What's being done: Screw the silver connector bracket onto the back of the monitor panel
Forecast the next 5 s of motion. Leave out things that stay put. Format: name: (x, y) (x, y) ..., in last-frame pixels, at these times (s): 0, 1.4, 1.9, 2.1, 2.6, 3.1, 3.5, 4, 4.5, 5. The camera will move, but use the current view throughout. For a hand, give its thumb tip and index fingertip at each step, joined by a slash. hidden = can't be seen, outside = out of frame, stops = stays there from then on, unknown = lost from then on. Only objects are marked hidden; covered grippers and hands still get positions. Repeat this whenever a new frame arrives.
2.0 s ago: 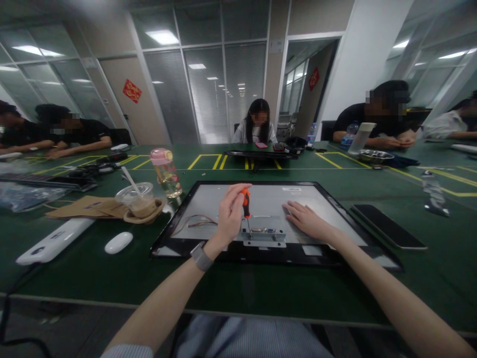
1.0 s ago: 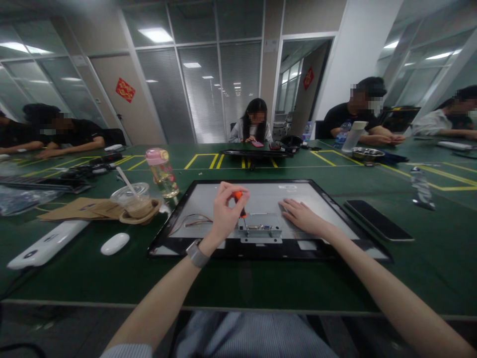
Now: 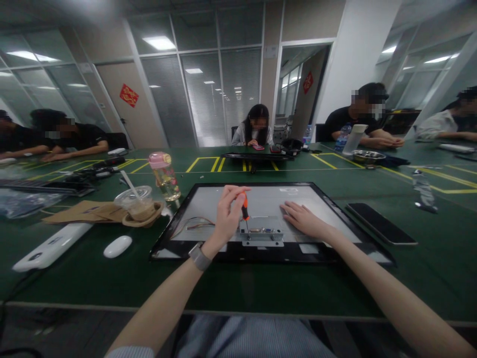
left hand: (243, 194)/(250, 191) (240, 191)/(249, 189) (237, 186)/(244, 189) (246, 191)/(248, 193) (247, 192)/(250, 195) (247, 192)/(250, 195) (241, 189)/(250, 186) (244, 191)/(252, 191) (247, 193)/(249, 196) (251, 197)/(250, 196)

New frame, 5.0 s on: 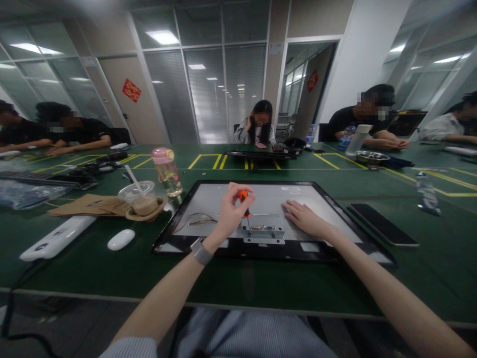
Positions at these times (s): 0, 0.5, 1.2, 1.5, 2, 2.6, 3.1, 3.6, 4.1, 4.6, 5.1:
left hand: (254, 194)/(253, 193) (249, 190)/(253, 185) (241, 185)/(249, 187) (252, 190)/(254, 194) (250, 188)/(253, 192) (246, 187)/(254, 190) (245, 188)/(253, 189) (248, 188)/(252, 188) (249, 191)/(254, 186) (243, 188)/(254, 190) (252, 192)/(254, 192)

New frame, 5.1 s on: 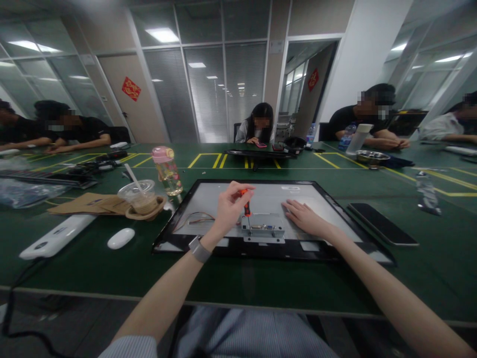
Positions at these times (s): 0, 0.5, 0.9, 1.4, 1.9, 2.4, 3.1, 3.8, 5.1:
left hand: (252, 191)/(254, 191) (251, 192)/(257, 188) (246, 188)/(255, 186) (250, 191)/(253, 190) (256, 194)/(255, 193) (255, 193)/(256, 190) (257, 194)/(258, 191) (261, 202)/(257, 200) (251, 197)/(261, 196)

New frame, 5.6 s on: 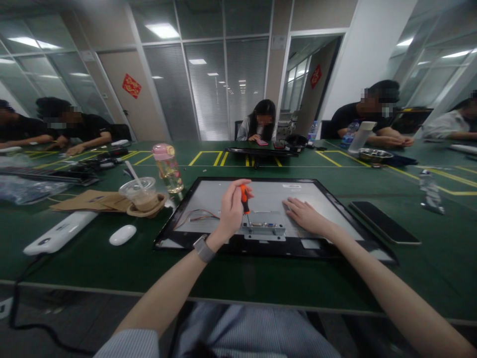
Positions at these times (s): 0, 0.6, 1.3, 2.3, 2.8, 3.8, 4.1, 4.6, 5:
left hand: (241, 185)/(251, 184) (246, 191)/(253, 190) (249, 194)/(257, 189) (257, 195)/(256, 194) (256, 195)/(253, 197) (243, 188)/(252, 187) (247, 187)/(249, 188) (250, 187)/(251, 189) (243, 185)/(250, 183)

